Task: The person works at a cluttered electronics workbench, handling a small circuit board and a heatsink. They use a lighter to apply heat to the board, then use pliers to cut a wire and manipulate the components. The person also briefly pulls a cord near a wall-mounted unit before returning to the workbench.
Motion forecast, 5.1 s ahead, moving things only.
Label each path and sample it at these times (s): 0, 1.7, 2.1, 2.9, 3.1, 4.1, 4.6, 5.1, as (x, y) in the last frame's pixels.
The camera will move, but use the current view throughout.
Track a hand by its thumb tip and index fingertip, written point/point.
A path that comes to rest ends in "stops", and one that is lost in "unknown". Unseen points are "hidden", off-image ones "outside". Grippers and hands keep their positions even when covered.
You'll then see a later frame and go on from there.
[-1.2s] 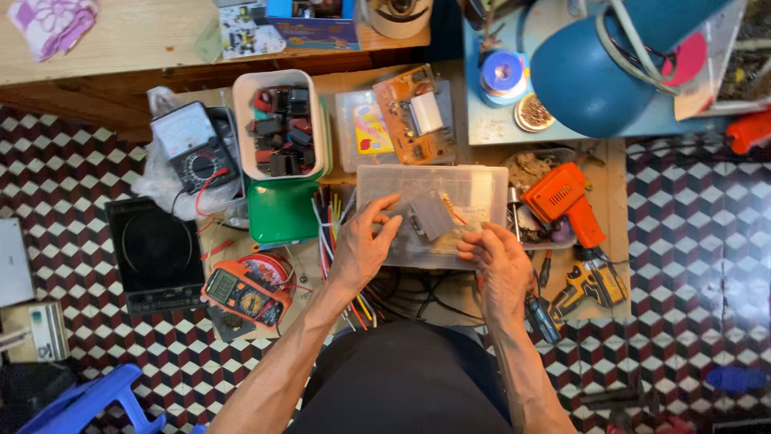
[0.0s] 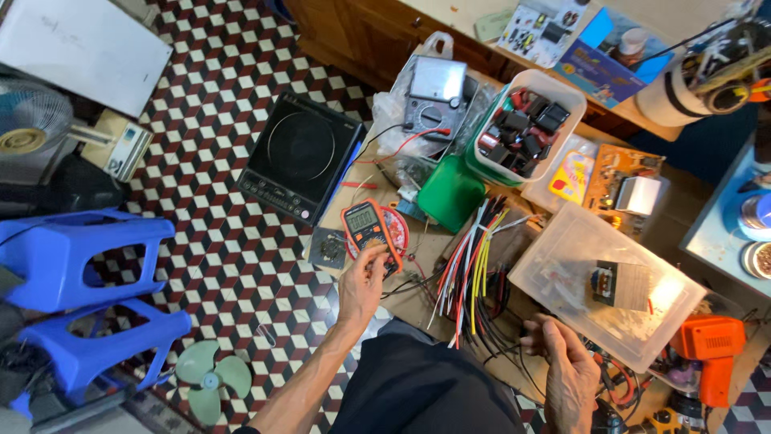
beige socket block: (492, 25) hidden (488, 50) (418, 128) (390, 159) (532, 368) (524, 379) (504, 385)
orange soldering gun: (714, 350) (714, 350) (714, 350) (714, 350) (716, 361) (745, 370) (747, 377) (747, 377)
crumpled brown rag: (743, 333) (743, 333) (743, 333) (743, 333) (743, 333) (743, 333) (743, 333) (746, 315)
left hand: (382, 258)/(385, 248) (502, 49)/(507, 10) (497, 66)/(503, 33) unknown
right hand: (552, 327)/(539, 319) (489, 345)/(499, 337) (479, 418)/(492, 406) outside (679, 389)/(729, 383) (710, 387)/(737, 390) (695, 329)/(707, 315) (716, 306)/(713, 303)

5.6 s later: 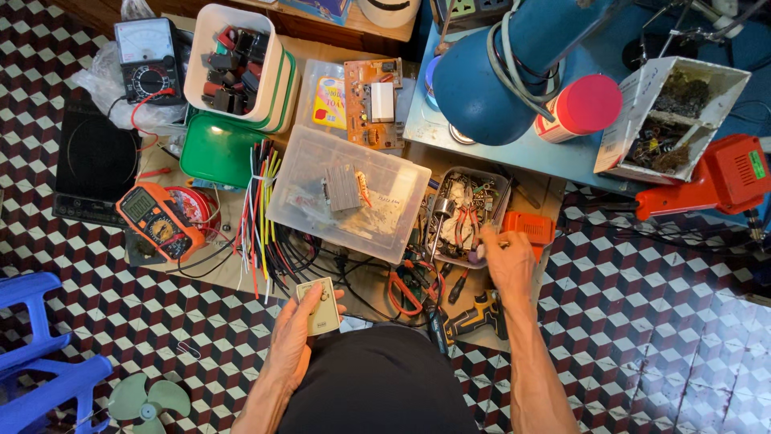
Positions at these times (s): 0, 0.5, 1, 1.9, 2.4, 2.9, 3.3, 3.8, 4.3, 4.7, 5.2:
beige socket block: (318, 306) (312, 313) (318, 323) (314, 330) (303, 341) (261, 331) (212, 378) (237, 317) (188, 318) (155, 279) (245, 287)
crumpled off-white rag: (457, 225) (470, 212) (483, 199) (468, 182) (460, 174) (470, 182) stops
bundle of colored heat-shrink tubes: (263, 217) (263, 217) (263, 217) (263, 217) (263, 217) (263, 217) (247, 215) (153, 145) (221, 63) (218, 81) (218, 81)
left hand: (313, 285)/(329, 287) (308, 294)/(323, 293) (311, 304)/(327, 303) (307, 311)/(322, 309) (293, 323)/(310, 317) (251, 319)/(269, 310) (201, 364)/(222, 358) (227, 301)/(246, 293) (176, 302)/(201, 295) (147, 264)/(172, 260) (221, 228)/(239, 219)
right hand: (491, 234)/(496, 242) (447, 220)/(462, 222) (494, 209)/(500, 221) (471, 191)/(483, 177) (454, 203)/(458, 188) (306, 271)/(327, 249) (261, 240)/(269, 234) (197, 204)/(206, 194) (212, 103)/(235, 95) (267, 225)/(286, 212) (239, 297)/(251, 282)

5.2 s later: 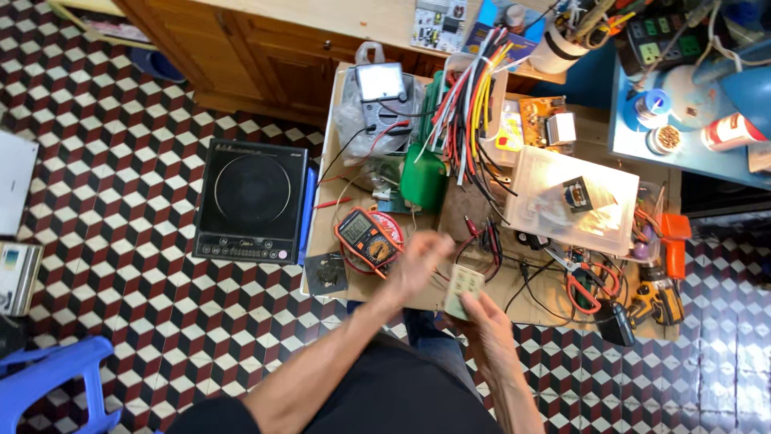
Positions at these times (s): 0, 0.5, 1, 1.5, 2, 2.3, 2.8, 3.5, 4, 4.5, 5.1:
beige socket block: (463, 293) (510, 362) (502, 375) (523, 379) (639, 419) (620, 412) (630, 394) (649, 339) (662, 318) (655, 324) (666, 304)
green plastic lid: (423, 177) (442, 187) (437, 197) (414, 189) stops
left hand: (442, 239)/(431, 235) (447, 206)/(436, 202) (435, 216)/(426, 217) (440, 272)/(437, 259) (520, 376)/(512, 362) (513, 373)/(501, 358) (564, 300)/(554, 287) (565, 250)/(552, 239) (550, 241)/(540, 233) (560, 247)/(556, 241) (659, 280)/(642, 277)
right hand: (470, 300)/(457, 291) (518, 353)/(499, 345) (509, 370)/(493, 361) (526, 382)/(511, 362) (639, 425)/(621, 400) (626, 419)/(605, 392) (636, 398)/(613, 379) (656, 341)/(633, 329) (667, 319)/(643, 306) (661, 326)/(643, 313) (677, 305)/(652, 291)

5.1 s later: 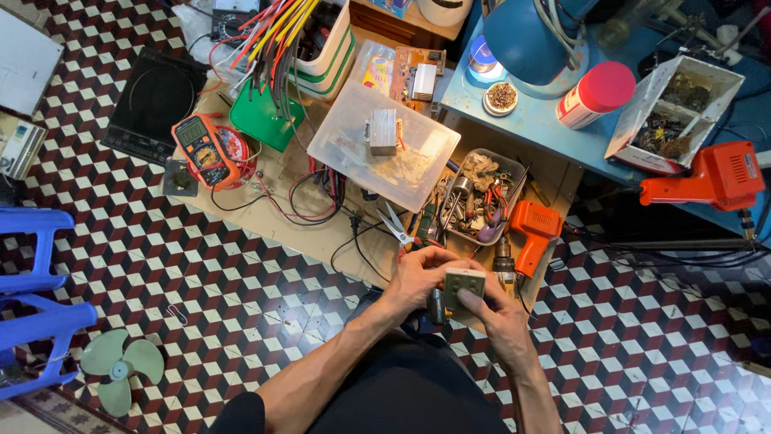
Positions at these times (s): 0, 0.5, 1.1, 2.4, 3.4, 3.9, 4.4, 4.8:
orange digital multimeter: (205, 152) (205, 152) (205, 152) (197, 140) (178, 6) stops
beige socket block: (464, 292) (366, 260) (219, 221) hidden hidden hidden hidden hidden
blue lighter: hidden hidden (350, 248) (429, 228) (419, 223) (417, 220) (418, 207) (430, 196)
small gray transformer with leads: (383, 131) (383, 131) (383, 131) (383, 131) (383, 131) (389, 155) (388, 150) (390, 161)
left hand: (456, 261)/(456, 260) (348, 252)/(361, 243) (200, 215)/(213, 215) (255, 174)/(241, 157) (355, 170)/(355, 144) (388, 190)/(387, 122) (389, 184)/(390, 120) (401, 169)/(404, 160)
right hand: (469, 293)/(463, 278) (394, 267)/(382, 267) (345, 253)/(355, 234) (446, 207)/(432, 206) (431, 208)/(427, 205) (424, 195)/(419, 197) (419, 186)/(414, 191) (419, 185)/(417, 190)

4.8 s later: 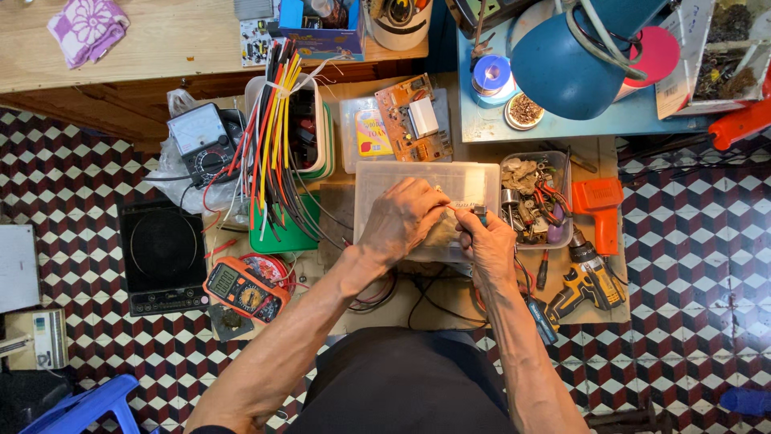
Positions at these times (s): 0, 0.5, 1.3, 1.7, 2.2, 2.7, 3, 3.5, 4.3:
blue lighter: (478, 218) (480, 218) (483, 217) (483, 216) (478, 240) (467, 245) (462, 246) (460, 247) (463, 240)
right hand: (461, 213)/(461, 218) (463, 211)/(462, 219) (468, 211)/(465, 220) (468, 208)/(466, 215) (482, 216)/(469, 215) (478, 222)/(463, 223) (472, 220)/(459, 228) (471, 223)/(456, 234) (477, 217)/(461, 230)

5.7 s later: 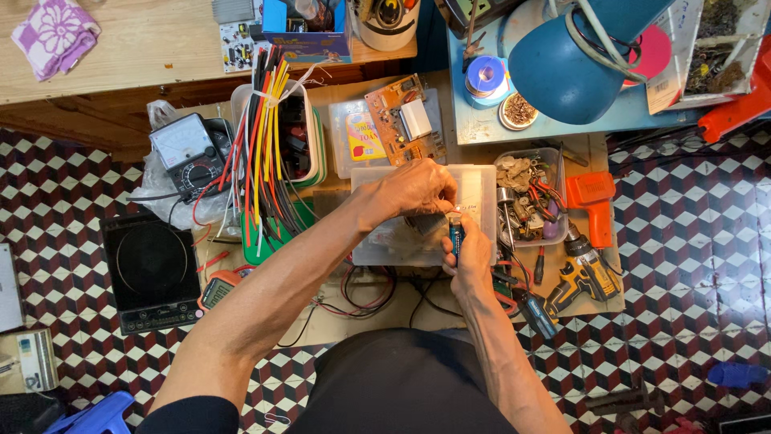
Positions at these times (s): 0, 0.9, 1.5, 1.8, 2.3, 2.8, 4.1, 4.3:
blue lighter: (455, 236) (482, 257) (472, 243) (478, 268) (466, 214) (473, 235) (443, 228) (459, 238)
small gray transformer with leads: (423, 217) (423, 210) (424, 208) (425, 206) (418, 194) stops
left hand: (451, 210)/(450, 201) (440, 235)/(400, 171) (412, 231)/(436, 184) (414, 232)/(420, 171) (432, 237)/(430, 228) (432, 225)/(441, 223) (424, 237)/(426, 229) (422, 241)/(423, 235)
right hand: (468, 215)/(454, 230) (491, 236)/(472, 235) (473, 224)/(463, 242) (470, 261)/(463, 257) (456, 215)/(451, 210) (469, 217)/(460, 226) (444, 207)/(439, 221) (461, 212)/(454, 234)

